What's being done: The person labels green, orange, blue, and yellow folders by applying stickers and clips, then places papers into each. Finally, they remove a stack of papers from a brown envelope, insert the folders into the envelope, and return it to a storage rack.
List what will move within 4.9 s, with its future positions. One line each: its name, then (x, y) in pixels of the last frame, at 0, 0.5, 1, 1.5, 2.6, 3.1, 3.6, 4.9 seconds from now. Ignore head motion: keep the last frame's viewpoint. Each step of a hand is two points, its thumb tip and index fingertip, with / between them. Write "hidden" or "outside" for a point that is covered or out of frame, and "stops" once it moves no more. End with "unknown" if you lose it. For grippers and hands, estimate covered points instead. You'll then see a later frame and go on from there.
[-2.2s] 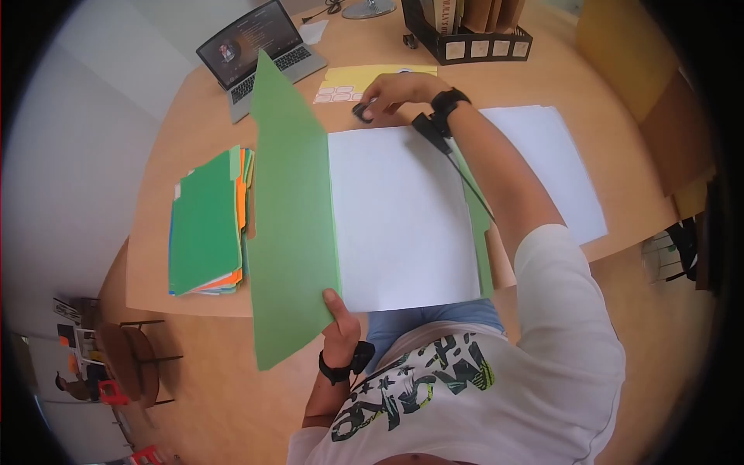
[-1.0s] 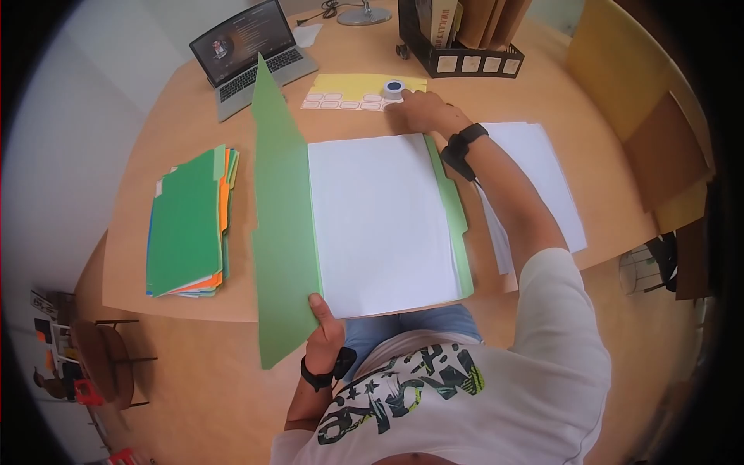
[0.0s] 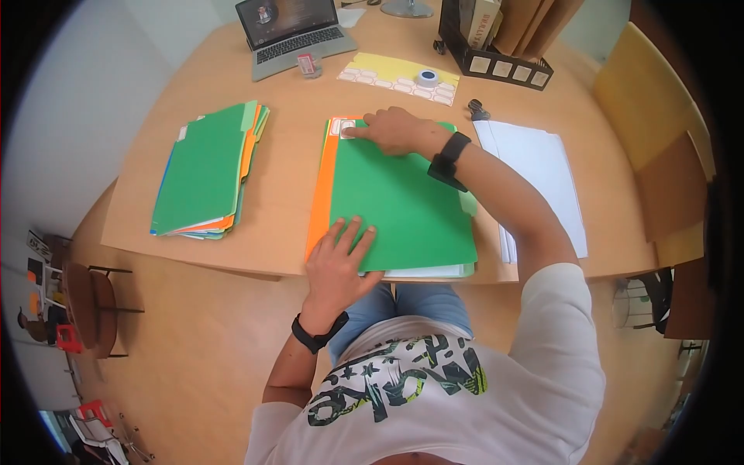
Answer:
green folder: (401, 198) (405, 198) (398, 202) (407, 244) (396, 218) (186, 140) (207, 167) (195, 171)
orange folder: (322, 192) (322, 192) (322, 192) (322, 192) (322, 192) (322, 192) (322, 192) (393, 193)
white paper sheet: (424, 272) (429, 270) (449, 255) hidden hidden hidden hidden hidden
left hand: (375, 262)/(373, 229) (374, 258)/(372, 229) (356, 269)/(365, 244) (362, 318)/(372, 298) (318, 305)/(287, 265) (147, 222)/(133, 213) (183, 196)/(158, 183) (398, 263)/(397, 240)
right hand: (381, 140)/(350, 133) (382, 129)/(366, 116) (500, 287)/(485, 307) (479, 287)/(455, 286) (462, 280)/(460, 279) (414, 241)/(410, 213) (426, 241)/(423, 228) (538, 264)/(556, 231)

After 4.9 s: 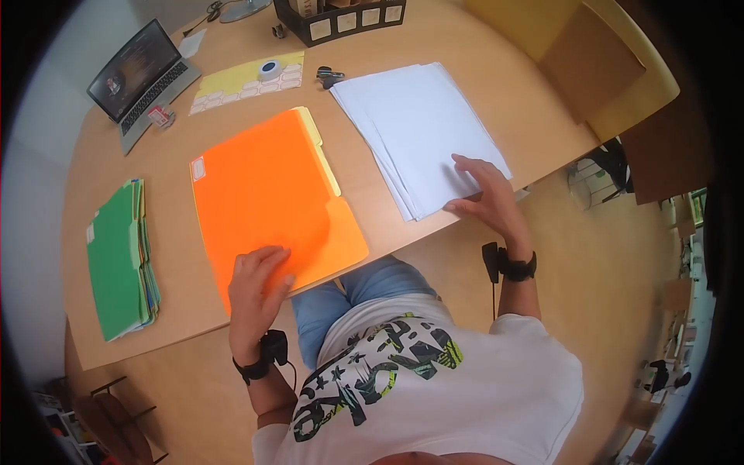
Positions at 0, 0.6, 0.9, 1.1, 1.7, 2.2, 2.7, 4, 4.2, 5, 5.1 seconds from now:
orange folder: (270, 203) (268, 204) (262, 208) (253, 213) (192, 245) (191, 244) (200, 233) stops
white paper sheet: (428, 134) (435, 130) (439, 128) (431, 121) (273, 185) (254, 213) (262, 208) (270, 206) stops
left hand: (292, 276)/(281, 254) (269, 267)/(271, 257) (252, 276)/(252, 268) (240, 283)/(244, 282) (164, 326)/(174, 311) (186, 296)/(190, 280) (205, 288)/(207, 275) (210, 288)/(214, 279) stops
right hand: (450, 204)/(457, 160) (458, 187)/(454, 176) (499, 158)/(495, 153) (480, 151)/(481, 149) (281, 275)/(259, 265) (267, 296)/(242, 285) (263, 309)/(242, 281) (284, 93)/(269, 88) (285, 92)/(275, 91) stops

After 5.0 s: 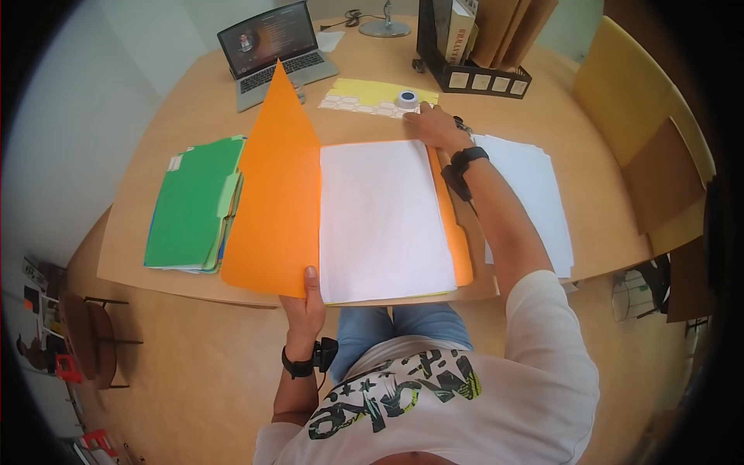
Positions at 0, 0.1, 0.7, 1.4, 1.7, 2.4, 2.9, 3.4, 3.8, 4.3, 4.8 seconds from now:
orange folder: (319, 219) (319, 218) (320, 217) (325, 211) (327, 207) (317, 213) (321, 213) (379, 206) (379, 223) (378, 227) (383, 228)
white paper sheet: (385, 221) (385, 221) (386, 220) (388, 220) (390, 222) (382, 220) (384, 221) (441, 258) (405, 299) stops
black binder clip: (462, 124) (462, 124) (459, 122) (387, 114) (355, 131) (441, 125) (446, 128) (451, 132) stops
left hand: (308, 268)/(310, 261) (309, 268)/(310, 259) (308, 267)/(312, 263) (307, 274)/(308, 261) (309, 275)/(308, 260) (307, 272)/(310, 259) (310, 272)/(306, 256) (335, 281)/(340, 245) (341, 290)/(351, 253) (342, 289)/(352, 253) (337, 290)/(345, 258)
right hand: (418, 125)/(408, 120) (419, 126)/(410, 121) (455, 136)/(457, 112) (393, 119)/(391, 114) (357, 133)/(360, 132) (449, 136)/(441, 123) (416, 125)/(406, 118) (415, 120)/(409, 116) (387, 139)/(363, 130) (362, 167)/(336, 157) (422, 174)/(419, 185)

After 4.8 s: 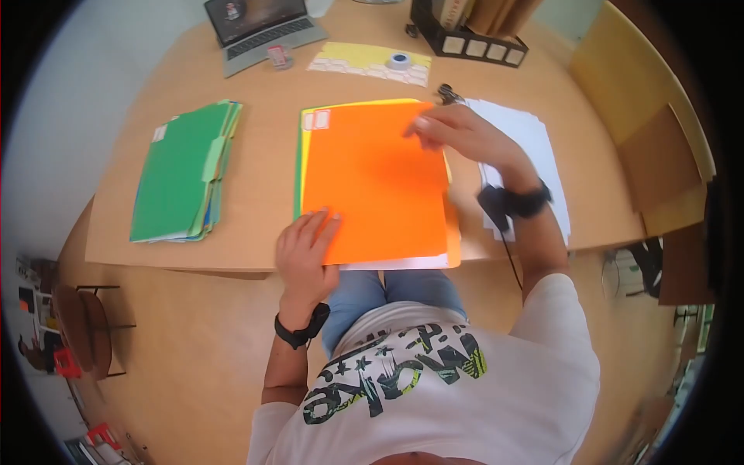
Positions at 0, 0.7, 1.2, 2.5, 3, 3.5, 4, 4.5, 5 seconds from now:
orange folder: (377, 184) (414, 225) (380, 203) (178, 164) stops
yellow folder: (305, 157) (305, 157) (305, 157) (305, 157) (377, 174) (378, 176) (375, 178) (366, 174) (298, 183)
white paper sheet: (401, 264) (469, 287) (449, 284) hidden hidden hidden hidden hidden hidden
white paper sheet: (529, 163) (529, 163) (529, 163) (529, 163) (529, 163) (531, 173) (529, 173) (526, 173) (513, 127)
left hand: (329, 251)/(337, 216) (363, 328)/(323, 289) (331, 304)/(327, 284) (394, 262)/(386, 224) (382, 247)/(385, 230) (380, 257)/(378, 242) (380, 250)/(378, 222) (369, 244)/(378, 227) (252, 252)/(255, 232)
right hand: (419, 126)/(414, 140) (484, 272)/(454, 274) (439, 300)/(429, 278) (449, 230)/(452, 215) (488, 249)/(508, 213) (501, 232)/(503, 222) (500, 232)/(507, 215) (508, 223)/(508, 210) (498, 213)/(498, 182)

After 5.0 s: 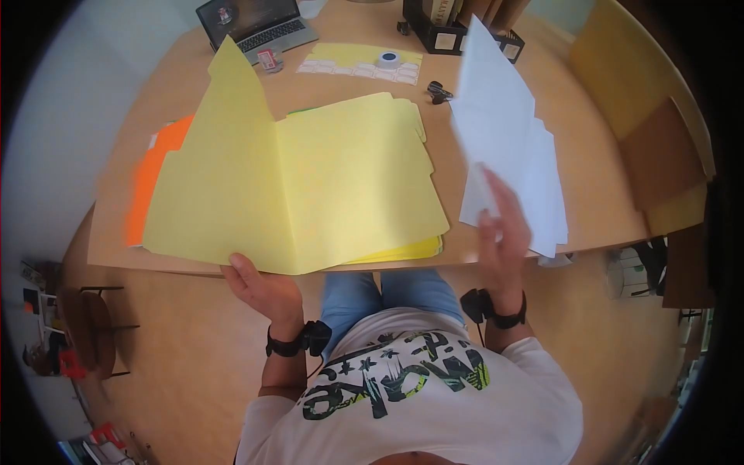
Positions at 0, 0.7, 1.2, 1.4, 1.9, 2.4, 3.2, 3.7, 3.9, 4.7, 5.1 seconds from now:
yellow folder: (285, 186) (295, 191) (292, 189) stops
white paper sheet: (494, 122) (364, 187) (360, 185) (361, 186) (362, 181) (363, 179) (367, 189) stops
black binder clip: (438, 94) (438, 94) (438, 94) (438, 94) (438, 94) (438, 94) (438, 93) (386, 79) (350, 90) (368, 81) (449, 96)
left hand: (232, 257)/(237, 236) (285, 248)/(280, 230) (294, 248)/(294, 225) (296, 246)/(296, 224) (299, 247)/(302, 225) (302, 247)/(302, 226) (284, 251)/(292, 233) (289, 257)/(294, 244) (286, 256)/(291, 241) (287, 254)/(297, 237) (289, 253)/(297, 235)
right hand: (481, 215)/(481, 181) (338, 269)/(331, 243) (330, 282)/(325, 242) (333, 288)/(326, 243) (344, 283)/(336, 236) (349, 284)/(338, 233) (449, 104)/(446, 89) (402, 81)/(402, 84) (363, 88)/(365, 90) (383, 80)/(381, 79) (467, 97)/(459, 93)

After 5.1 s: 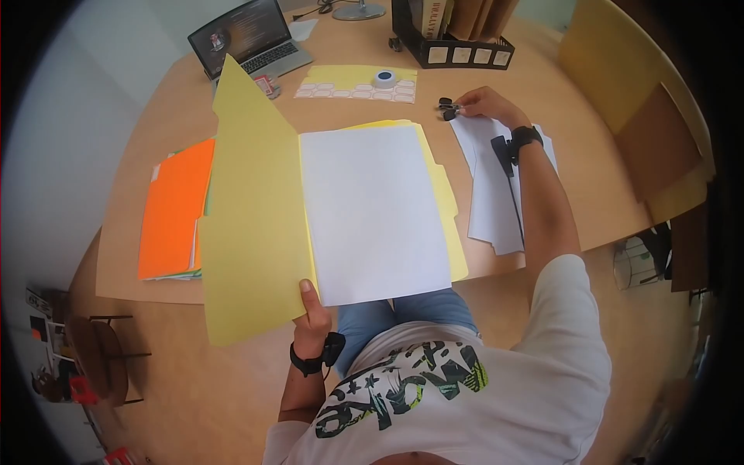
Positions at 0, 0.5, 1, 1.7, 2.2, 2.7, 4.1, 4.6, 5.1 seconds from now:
yellow folder: (306, 215) (303, 213) (303, 214) (372, 205) (375, 210) (371, 208) (384, 209) (367, 222) (329, 223)
white paper sheet: (374, 214) (372, 211) (369, 210) (403, 289) (411, 285) (410, 287) (414, 283) (396, 228) (385, 221)
left hand: (305, 283)/(311, 264) (308, 283)/(311, 268) (308, 283)/(310, 269) (342, 283)/(342, 251) (355, 286)/(347, 253) (356, 285)/(345, 253) (344, 282)/(344, 253) (323, 286)/(319, 262) (312, 292)/(301, 265)
right hand: (464, 111)/(457, 107) (371, 100)/(350, 91) (352, 99)/(344, 94) (406, 65)/(393, 60) (342, 158)/(312, 157) (338, 154)/(310, 154) (460, 315)/(476, 291) (439, 299)/(450, 251) (442, 296)/(444, 257)

